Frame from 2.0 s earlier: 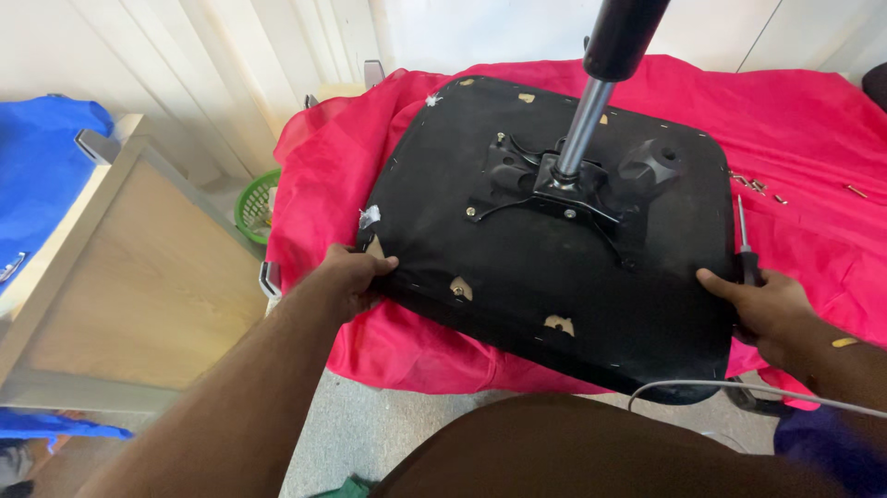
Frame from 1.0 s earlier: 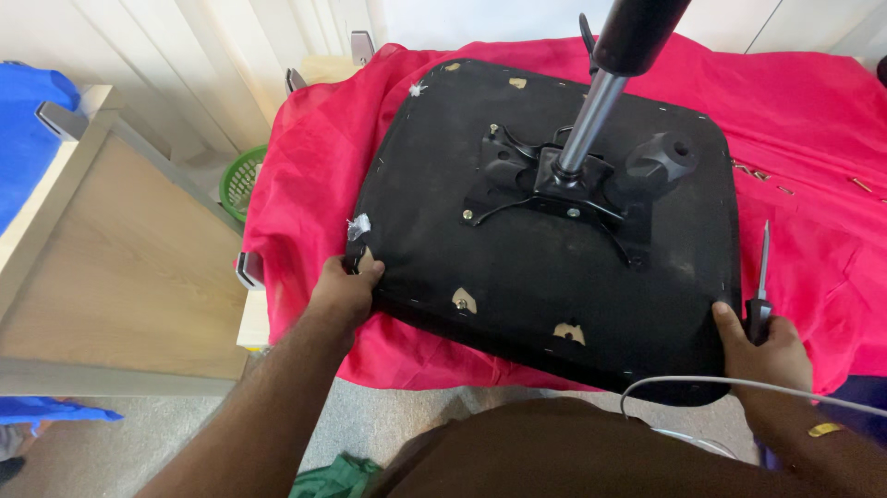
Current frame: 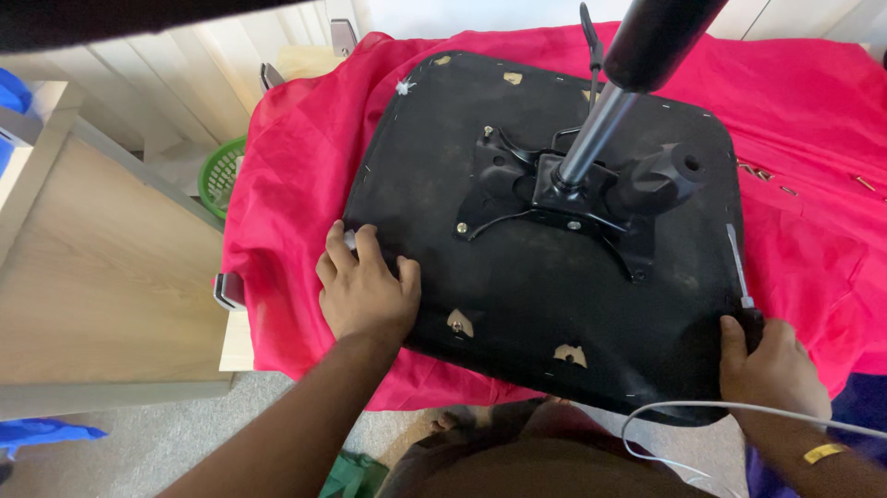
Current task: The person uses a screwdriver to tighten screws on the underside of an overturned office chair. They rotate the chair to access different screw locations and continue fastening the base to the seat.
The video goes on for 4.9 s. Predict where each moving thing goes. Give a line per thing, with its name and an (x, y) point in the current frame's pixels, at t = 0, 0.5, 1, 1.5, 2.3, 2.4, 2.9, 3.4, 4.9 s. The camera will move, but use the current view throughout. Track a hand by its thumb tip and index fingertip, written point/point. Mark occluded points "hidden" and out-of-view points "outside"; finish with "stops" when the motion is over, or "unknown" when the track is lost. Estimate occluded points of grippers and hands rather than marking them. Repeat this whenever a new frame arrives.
black office chair: (564, 192) (567, 192) (580, 201) stops
black-handled screwdriver: (748, 307) (730, 306) (623, 313) (519, 280) (487, 332) (485, 320) (483, 310) (474, 311) (473, 309)
left hand: (400, 262)/(368, 230) (406, 258)/(367, 224) (390, 307)/(347, 267) (463, 320)/(444, 277) (466, 328)/(473, 321) (467, 326)/(478, 319) (462, 319)/(474, 310) (457, 319)/(471, 309) (462, 322)/(466, 316)
right hand: (727, 320)/(765, 341) (715, 325)/(752, 340) (649, 350)/(662, 321) (548, 312)/(549, 274) (485, 371)/(479, 327) (486, 358)/(477, 305) (486, 347)/(468, 289) (468, 349)/(445, 284) (493, 343)/(484, 307)

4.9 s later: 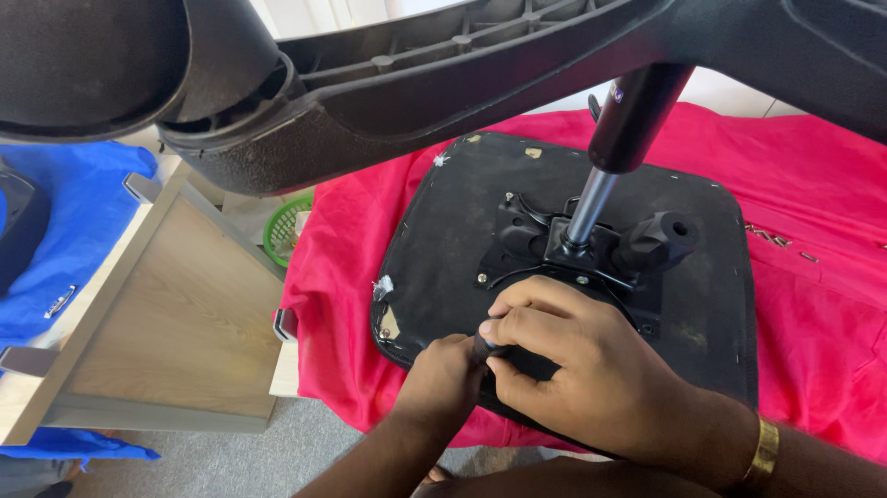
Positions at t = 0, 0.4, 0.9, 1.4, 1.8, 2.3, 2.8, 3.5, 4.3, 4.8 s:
black-handled screwdriver: (486, 346) (494, 330) (490, 325) (484, 328) (479, 338) (478, 321) (481, 325) (482, 324) (477, 335) (489, 347)
left hand: (480, 362)/(484, 357) (480, 364)/(482, 357) (482, 371)/(480, 359) (483, 368)/(478, 360) (485, 370)/(478, 358) (487, 369)/(477, 359) (484, 355)/(471, 355) (508, 338)/(490, 333) (520, 343)/(497, 342) (521, 350)/(505, 350)
right hand: (498, 369)/(489, 337) (487, 355)/(498, 329) (487, 348)/(490, 318) (475, 355)/(485, 325) (477, 359)/(472, 332) (475, 343)/(473, 318) (476, 350)/(490, 317) (471, 348)/(479, 322) (485, 365)/(479, 344) (477, 369)/(497, 349)

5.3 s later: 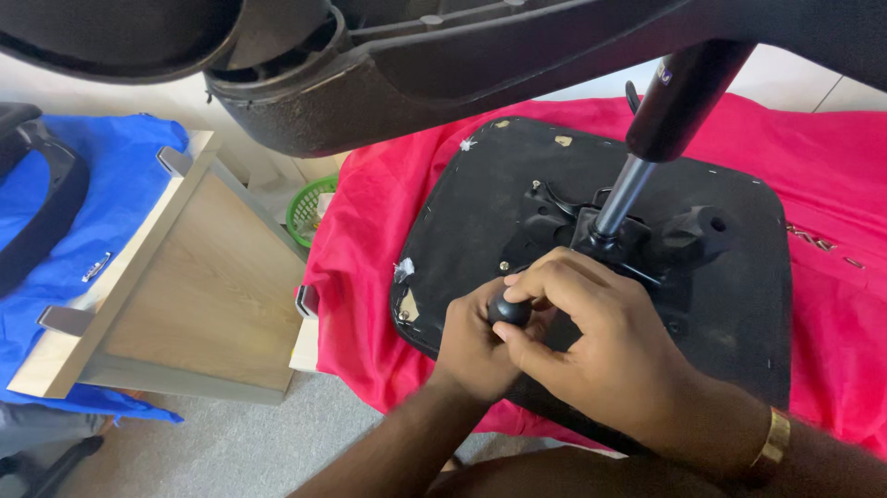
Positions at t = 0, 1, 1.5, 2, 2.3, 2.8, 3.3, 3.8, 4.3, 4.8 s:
black-handled screwdriver: (507, 310) (506, 320) (507, 315) (503, 324) (501, 325) (497, 332) (496, 325) (497, 329) (496, 325) (501, 330)
left hand: (545, 319)/(540, 308) (540, 330)/(535, 330) (541, 330)/(537, 326) (542, 328)/(532, 316) (547, 335)/(535, 325) (546, 334)/(541, 322) (544, 324)/(533, 320) (535, 326)/(535, 316) (530, 335)/(527, 316) (536, 336)/(518, 328)
right hand: (510, 328)/(516, 295) (510, 342)/(519, 320) (494, 339)/(515, 314) (500, 352)/(512, 326) (491, 350)/(503, 323) (497, 356)/(500, 328) (490, 355)/(498, 326) (494, 356)/(499, 329) (498, 357)/(507, 327) (488, 360)/(500, 329)

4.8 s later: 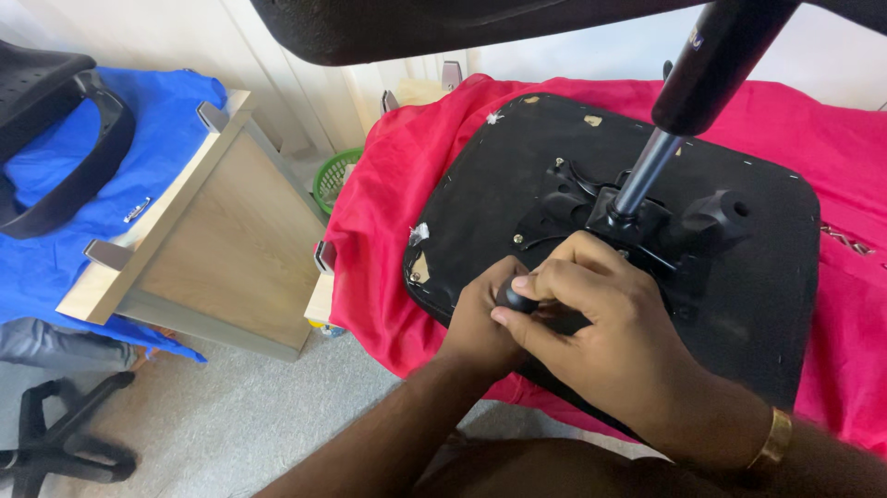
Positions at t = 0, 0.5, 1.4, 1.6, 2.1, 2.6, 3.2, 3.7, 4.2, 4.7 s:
left hand: (550, 309)/(533, 300) (550, 308)/(547, 292) (557, 311)/(549, 275) (557, 313)/(553, 282) (561, 314)/(546, 288) (560, 309)/(554, 287) (563, 317)/(556, 290) (561, 307)/(559, 290) (549, 305)/(545, 288) (547, 310)/(547, 297)
right hand: (503, 318)/(519, 289) (506, 313)/(520, 281) (519, 309)/(530, 271) (519, 313)/(533, 283) (513, 313)/(524, 285) (515, 315)/(517, 282) (513, 320)/(508, 282) (502, 316)/(507, 285) (509, 316)/(509, 279) (501, 325)/(500, 287)

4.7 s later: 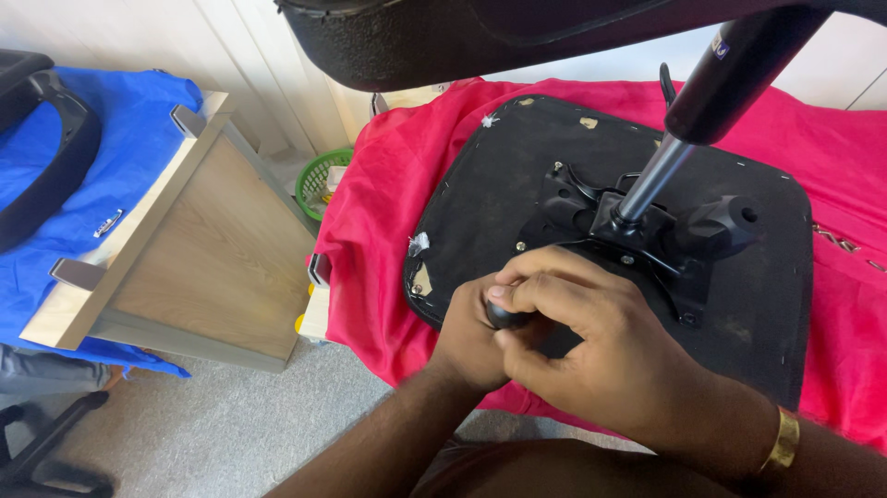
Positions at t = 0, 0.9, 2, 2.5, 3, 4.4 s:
left hand: (549, 322)/(548, 308) (538, 321)/(535, 304) (532, 316)/(531, 311) (532, 316)/(528, 312) (530, 311)/(537, 297) (554, 312)/(543, 303)
right hand: (506, 342)/(504, 304) (497, 330)/(492, 290) (493, 333)/(493, 298) (484, 347)/(494, 306) (491, 331)/(494, 298) (500, 317)/(511, 273)

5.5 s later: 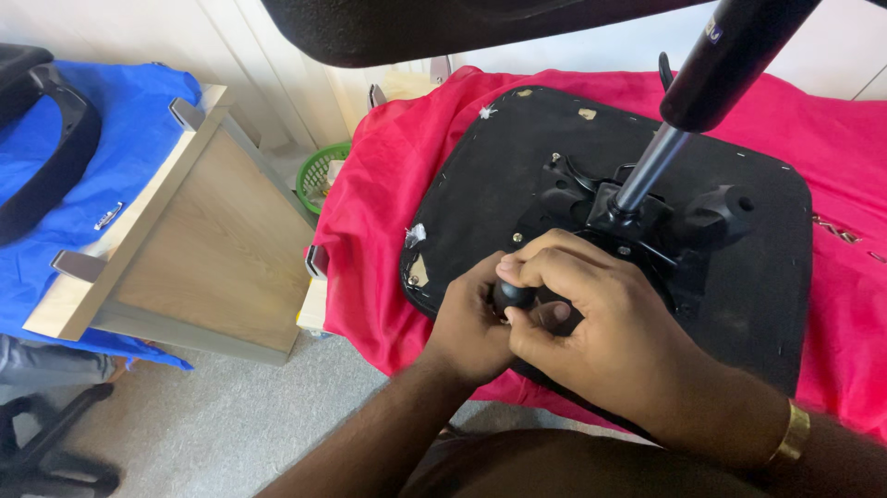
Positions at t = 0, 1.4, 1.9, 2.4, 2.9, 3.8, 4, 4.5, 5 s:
left hand: (558, 313)/(547, 289) (544, 312)/(543, 316) (543, 310)/(539, 306) (550, 315)/(550, 298) (558, 312)/(553, 289) (556, 318)/(558, 303) stops
right hand: (516, 320)/(512, 277) (508, 322)/(504, 285) (497, 321)/(494, 284) (519, 318)/(504, 280) (508, 305)/(517, 282) (515, 331)/(521, 303) (515, 313)/(519, 291) (527, 319)/(520, 288) (509, 324)/(507, 292)

